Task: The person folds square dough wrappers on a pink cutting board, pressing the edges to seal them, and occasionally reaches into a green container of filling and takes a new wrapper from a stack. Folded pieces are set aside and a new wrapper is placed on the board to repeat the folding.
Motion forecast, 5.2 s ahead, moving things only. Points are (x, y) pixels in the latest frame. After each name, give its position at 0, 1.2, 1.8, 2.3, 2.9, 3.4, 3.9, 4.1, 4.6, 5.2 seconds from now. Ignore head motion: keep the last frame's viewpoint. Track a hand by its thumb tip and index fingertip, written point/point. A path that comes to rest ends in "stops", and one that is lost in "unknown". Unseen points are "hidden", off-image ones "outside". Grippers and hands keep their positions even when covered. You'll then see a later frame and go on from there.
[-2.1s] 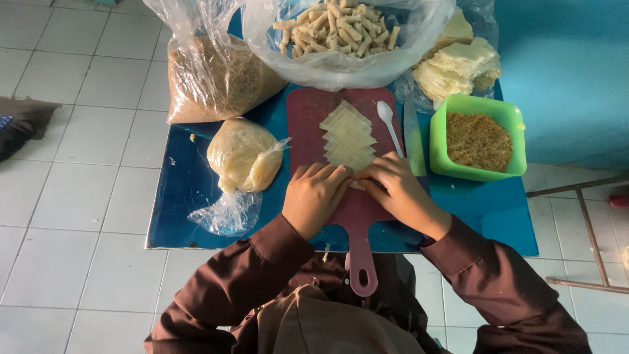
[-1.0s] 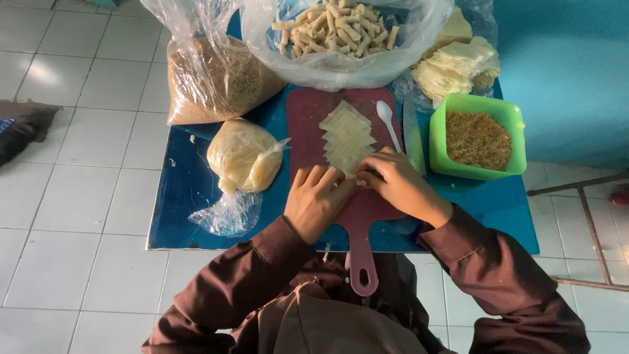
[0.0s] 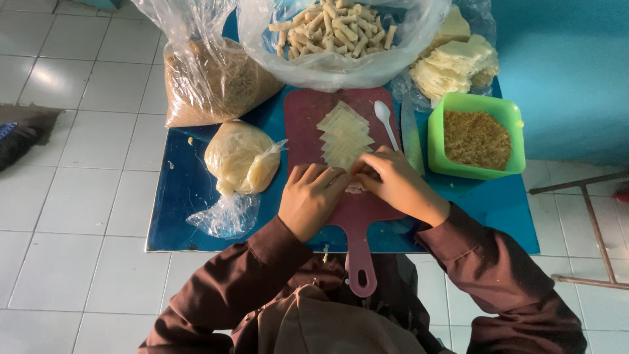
square dough wrapper: (354, 181) (353, 181) (353, 181) (356, 178) (354, 173) (355, 171) (353, 164) (353, 162) (355, 158) (380, 137)
left hand: (340, 190)/(347, 176) (347, 180)/(346, 174) (350, 181)/(344, 174) (343, 181)/(349, 170) (345, 173)/(345, 167) (339, 181)/(349, 161) (343, 179)/(347, 152) (342, 183)/(348, 158) (343, 180)/(345, 148) (347, 180)/(335, 158)
right hand: (357, 180)/(355, 172) (361, 186)/(362, 177) (363, 181)/(364, 176) (365, 181)/(364, 169) (362, 175)/(361, 169) (362, 178)/(361, 168) (359, 169)/(358, 163) (361, 169)/(363, 165) (368, 168)/(360, 160) (387, 142)/(389, 132)

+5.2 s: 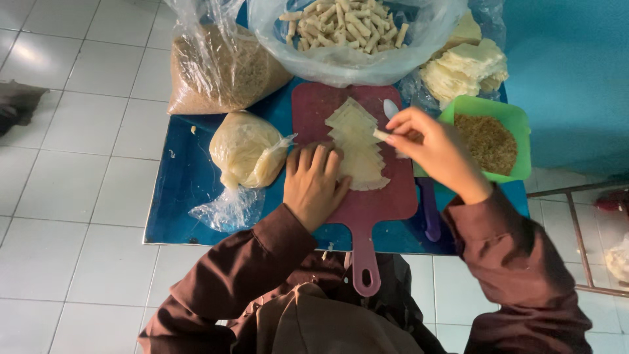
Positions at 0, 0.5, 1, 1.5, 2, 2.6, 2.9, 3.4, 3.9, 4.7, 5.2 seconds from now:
left hand: (348, 178)/(337, 155) (349, 179)/(339, 160) (346, 181)/(335, 161) (343, 175)/(329, 170) (345, 174)/(337, 162) (344, 170)/(332, 167) (342, 174)/(339, 160) (345, 169)/(351, 153) (336, 174)/(344, 158) (340, 181)/(342, 168) (348, 182)/(348, 173)
right hand: (391, 142)/(393, 131) (391, 128)/(386, 129) (456, 55)/(458, 60) (462, 151)/(468, 146) (470, 136)/(469, 131) (356, 176)/(356, 168) (356, 173)/(354, 166) (362, 172)/(356, 166) (367, 174)/(366, 167) (370, 179)/(357, 169) (389, 176)/(393, 171)

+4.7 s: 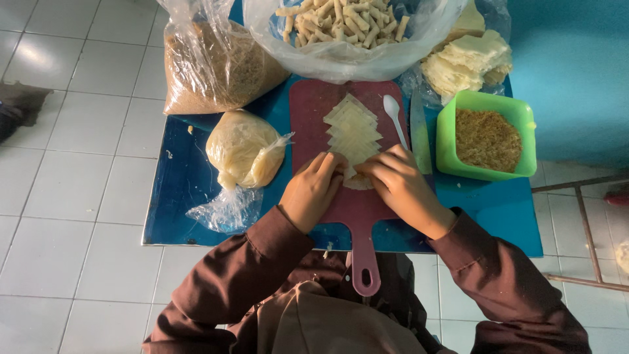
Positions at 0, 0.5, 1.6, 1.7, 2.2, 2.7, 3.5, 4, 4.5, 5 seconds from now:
left hand: (341, 179)/(342, 165) (349, 180)/(348, 170) (346, 183)/(352, 172) (347, 182)/(351, 171) (342, 189)/(348, 175) (348, 174)/(347, 161) (349, 171)/(349, 164) (350, 173)/(348, 161) (348, 167)/(348, 159) (344, 170)/(349, 160)
right hand: (371, 177)/(358, 167) (390, 173)/(395, 168) (366, 180)/(366, 172) (365, 181)/(363, 173) (372, 182)/(362, 176) (357, 192)/(361, 174) (361, 177)/(360, 171) (360, 173)/(363, 163) (362, 169)/(365, 162) (364, 171)/(363, 162)

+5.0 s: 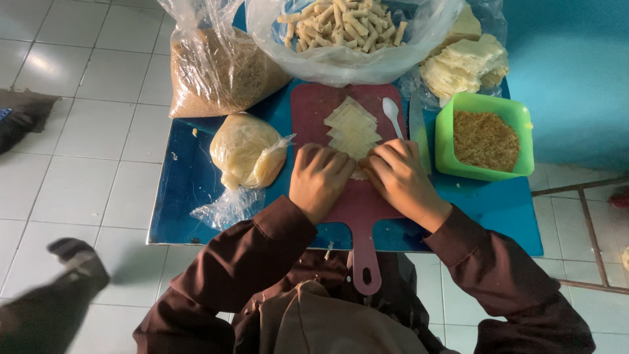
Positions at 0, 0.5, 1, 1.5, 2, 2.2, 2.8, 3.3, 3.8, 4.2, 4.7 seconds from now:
square dough wrapper: (358, 165) (358, 158) (357, 149) (379, 133) hidden hidden hidden hidden hidden hidden hidden
left hand: (345, 172)/(349, 162) (347, 172)/(352, 145) (342, 170)/(350, 144) (345, 167)/(342, 156) (346, 169)/(339, 160) (343, 167)/(342, 158) (346, 164)/(343, 158) (343, 163)/(338, 152) (345, 164)/(341, 150) (345, 163)/(342, 148) (351, 166)/(352, 156)
right hand: (365, 172)/(364, 164) (369, 171)/(361, 157) (369, 162)/(364, 151) (392, 137)/(391, 126) (458, 91)/(458, 82) (485, 123)/(481, 114) (462, 134)/(459, 129) (394, 150)/(394, 143) (359, 166)/(355, 161) (361, 164)/(359, 159) (384, 167)/(390, 162)

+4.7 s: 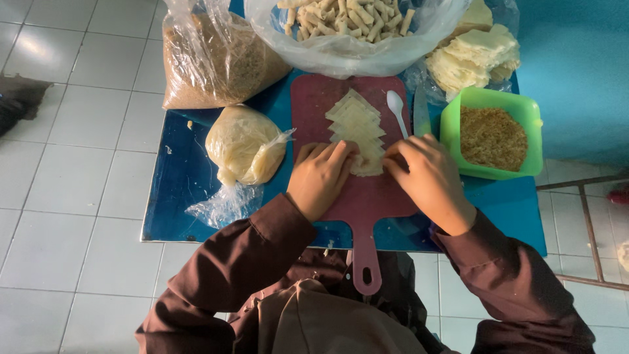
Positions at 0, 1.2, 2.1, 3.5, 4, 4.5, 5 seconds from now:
right hand: (386, 162)/(392, 157) (367, 165)/(367, 158) (374, 175)/(365, 167) (364, 159)/(367, 152) (365, 163)/(365, 155) (367, 162)/(364, 153) (366, 158)/(364, 149)

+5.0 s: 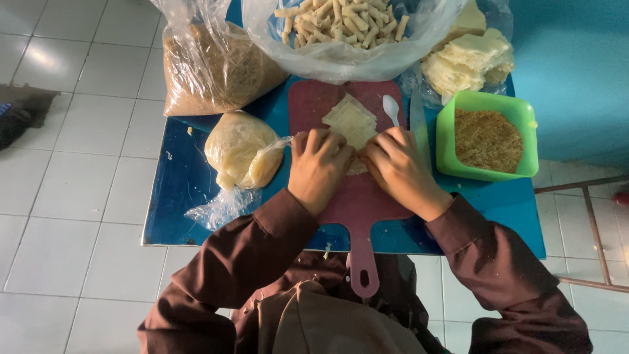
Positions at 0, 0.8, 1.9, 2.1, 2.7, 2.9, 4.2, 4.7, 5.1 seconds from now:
square dough wrapper: (358, 154) (359, 146) (378, 114) (378, 91) hidden hidden hidden hidden hidden
left hand: (351, 159)/(350, 150) (351, 163)/(349, 143) (348, 160)/(339, 136) (347, 158)/(339, 143) (342, 162)/(335, 154) (342, 163)/(337, 153) (345, 157)/(339, 143) (338, 152)/(337, 139) (348, 160)/(345, 144)
right hand: (364, 162)/(362, 152) (369, 154)/(366, 142) (384, 125)/(385, 117) (387, 91)/(384, 83) (481, 108)/(478, 109) (462, 130)/(458, 119) (360, 161)/(357, 153) (360, 155)/(358, 149) (385, 155)/(389, 150)

